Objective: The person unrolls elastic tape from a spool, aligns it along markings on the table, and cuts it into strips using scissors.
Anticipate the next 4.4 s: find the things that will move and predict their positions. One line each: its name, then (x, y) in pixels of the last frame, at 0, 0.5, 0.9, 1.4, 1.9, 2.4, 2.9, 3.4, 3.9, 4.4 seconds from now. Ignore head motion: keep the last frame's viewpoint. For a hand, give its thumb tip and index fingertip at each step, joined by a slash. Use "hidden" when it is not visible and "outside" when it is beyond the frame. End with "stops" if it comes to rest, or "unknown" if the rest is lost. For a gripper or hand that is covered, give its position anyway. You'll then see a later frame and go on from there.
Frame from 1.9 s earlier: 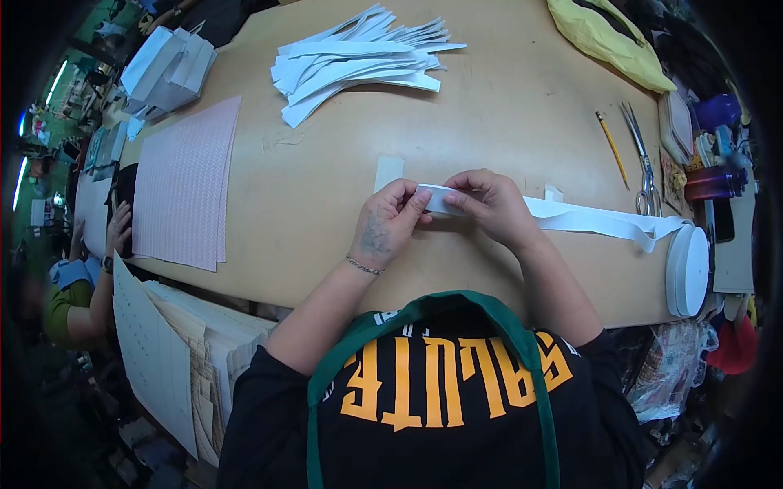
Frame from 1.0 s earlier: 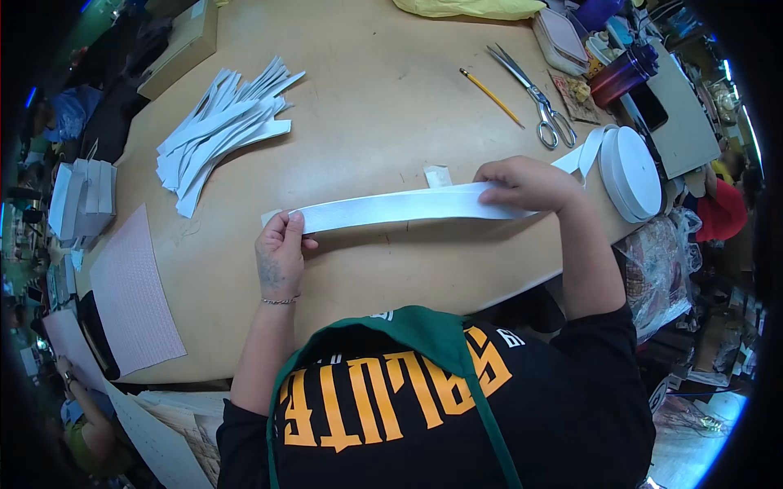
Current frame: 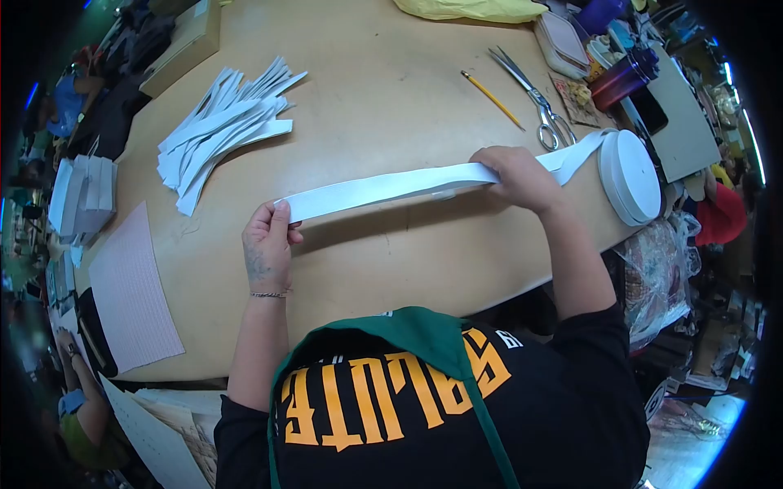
white elastic tape: (422, 181) (447, 181) (440, 204) (409, 213) (440, 196) (407, 201) (401, 201) (403, 196) (387, 195) (377, 199)
left hand: (282, 200)/(293, 205) (276, 209)/(286, 216) (253, 238)/(263, 243) (259, 243)/(269, 244) (263, 235)/(271, 238) (266, 239)/(275, 239) (284, 229)/(292, 230) (276, 243)/(269, 232) (277, 227)/(283, 226) (282, 232)/(283, 217)
right hand: (489, 186)/(476, 164) (588, 155)/(613, 129) (620, 213)/(638, 190) (474, 226)/(481, 185) (535, 175)/(543, 170) (326, 233)/(320, 211) (311, 227)/(313, 222) (312, 216)/(315, 212) (296, 236)/(285, 208) (298, 231)/(280, 204)

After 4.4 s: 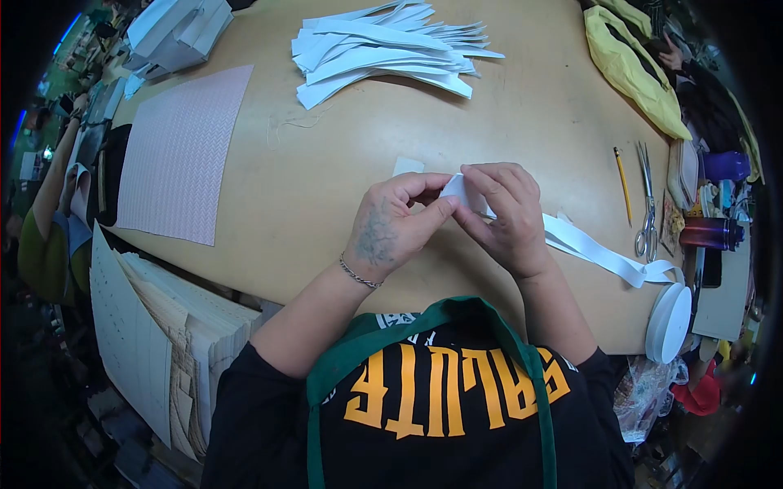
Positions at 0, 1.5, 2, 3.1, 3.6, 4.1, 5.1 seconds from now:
white elastic tape: (563, 233) (534, 225) (536, 224) (532, 224) (526, 219) (528, 220) (543, 224)
left hand: (453, 199)/(454, 183) (430, 188)/(425, 187) (430, 188)/(424, 188) (413, 201)/(411, 193) (412, 199)/(411, 193) (413, 200)/(408, 194) (415, 199)/(416, 189)
right hand: (459, 206)/(468, 173) (570, 242)/(583, 233) (440, 214)/(447, 198) (440, 204)/(439, 189) stops

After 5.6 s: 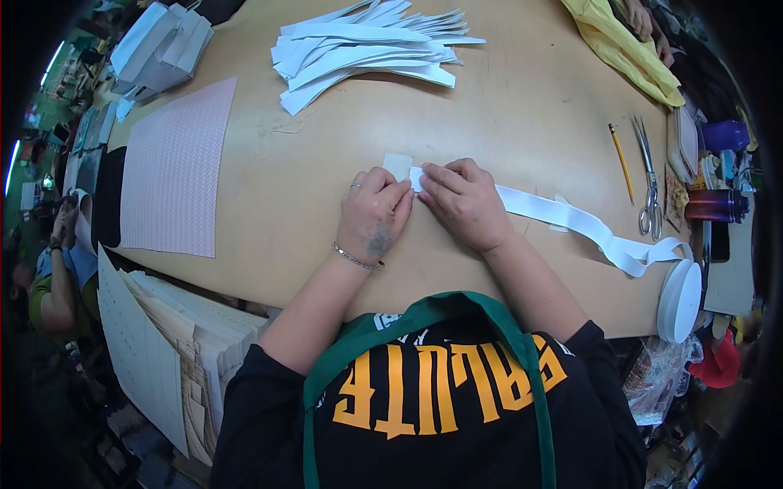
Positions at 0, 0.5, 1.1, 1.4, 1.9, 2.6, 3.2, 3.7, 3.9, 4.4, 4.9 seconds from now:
white elastic tape: (538, 209) (532, 208) (524, 204) (550, 211) (549, 206) (556, 209) (578, 217) (577, 218) (576, 218) (583, 222) (586, 225)
large metal scissors: (648, 181) (648, 181) (648, 181) (648, 181) (648, 181) (648, 181) (648, 181) (652, 188) (660, 186) (586, 329) (560, 323)
left hand: (406, 193)/(406, 185) (405, 190)/(404, 182) (416, 186)/(417, 176) (418, 188)/(415, 181) (418, 187)/(417, 180) (430, 184)/(437, 169) (503, 225)/(525, 206) (508, 226)/(528, 207) stops
right hand: (429, 198)/(427, 182) (427, 196)/(424, 179) (535, 233)/(542, 214) (579, 234)/(574, 215) (536, 247)/(543, 220) (495, 246)/(523, 212) (542, 242)/(557, 210) (648, 221)/(651, 220) (663, 217)/(664, 222) (573, 372)/(568, 378) (557, 358)/(536, 376)

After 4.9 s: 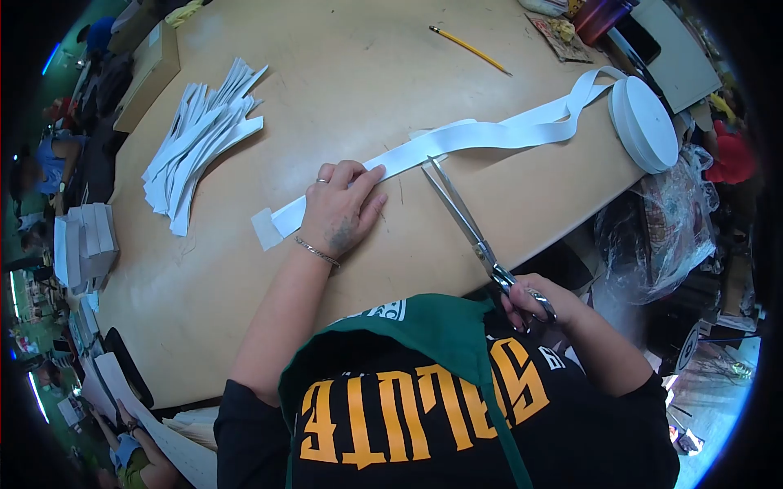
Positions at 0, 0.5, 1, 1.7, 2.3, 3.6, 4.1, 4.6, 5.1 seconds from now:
white elastic tape: (453, 137) (440, 142) (435, 147) (438, 148) (441, 149) (530, 125) stops
large metal scissors: (486, 252) (459, 227) (453, 219) (454, 219) (457, 224) (518, 47) stops
right hand: (509, 288)/(513, 314) (473, 271)/(481, 294) (467, 269)/(483, 289) (456, 272)/(472, 289) (455, 279)/(475, 291) (440, 142)/(446, 118) (418, 156)/(406, 133) (418, 166)/(404, 154) (405, 169)/(398, 162)

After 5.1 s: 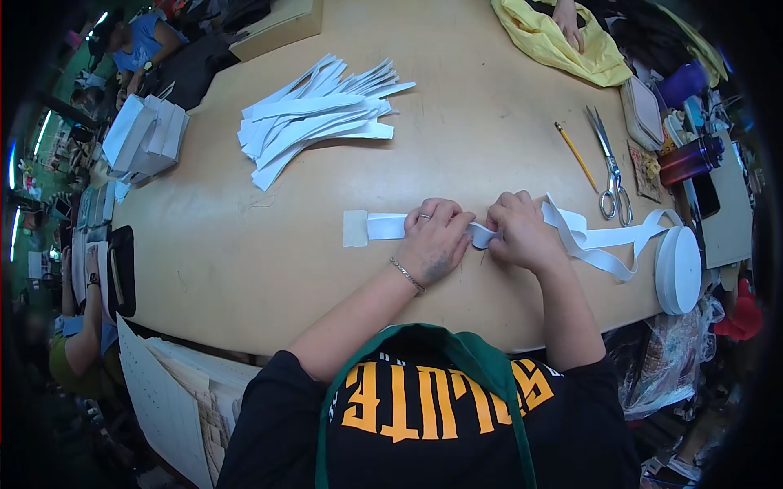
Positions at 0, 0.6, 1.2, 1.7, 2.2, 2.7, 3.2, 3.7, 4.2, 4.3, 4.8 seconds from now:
white elastic tape: (597, 243) (597, 243) (612, 245) (601, 256) (577, 243) (592, 188) (594, 179) (561, 186) (531, 206) (529, 207) (538, 222)
white elastic spool stack: (679, 270) (679, 270) (679, 270) (679, 270) (679, 270) (680, 271) (673, 269) (671, 282) (670, 286) (671, 286) (683, 280)
short white elastic strips: (440, 229) (275, 65) hidden hidden hidden hidden hidden hidden hidden hidden hidden
left hand: (463, 239)/(472, 215) (262, 72)/(267, 73) (539, 254)/(577, 223) (519, 280)/(534, 254) (516, 239)/(507, 244) (522, 154)/(530, 167) (529, 141)/(553, 157) (457, 138)/(483, 152) (415, 169)/(434, 188) (413, 175)/(438, 190) (433, 191)/(453, 215)
right hand: (498, 238)/(496, 230) (511, 230)/(519, 197) (565, 249)/(571, 225) (537, 273)/(538, 257) (626, 271)/(648, 257) (662, 285)/(679, 272) (687, 287)/(693, 297) (688, 299)/(695, 296) (688, 298)/(694, 291) (690, 298)/(695, 292) (674, 299)/(685, 279)

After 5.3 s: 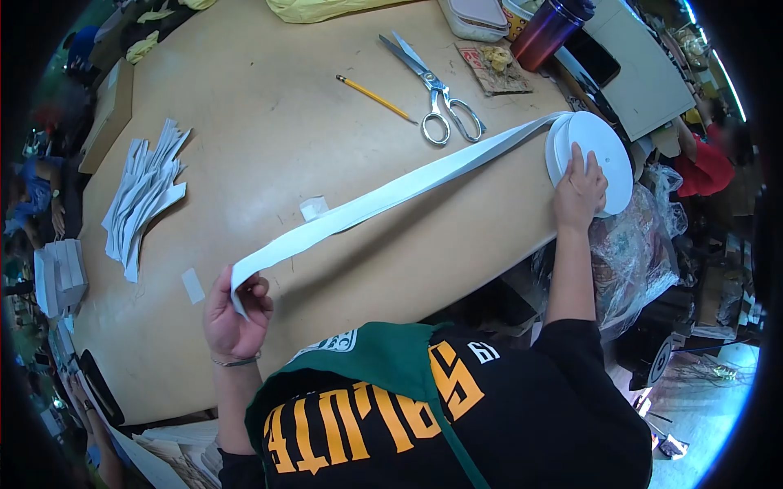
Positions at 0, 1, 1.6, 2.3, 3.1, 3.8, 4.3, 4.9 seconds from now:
white elastic tape: (391, 194) (432, 180) (400, 196) stops
left hand: (221, 269)/(240, 275) (240, 288)/(253, 294) (224, 277)/(222, 276) (555, 164)/(547, 156) (563, 163)/(552, 153) (560, 162)/(544, 157) (567, 165)/(553, 158) (545, 154)/(541, 130)
right hand: (570, 166)/(575, 146) (375, 243)/(342, 223) (624, 179)/(636, 187) (621, 176)/(615, 178) (629, 170)/(624, 169) (626, 216)/(627, 217) (604, 219)/(602, 216) (626, 201)/(621, 197)

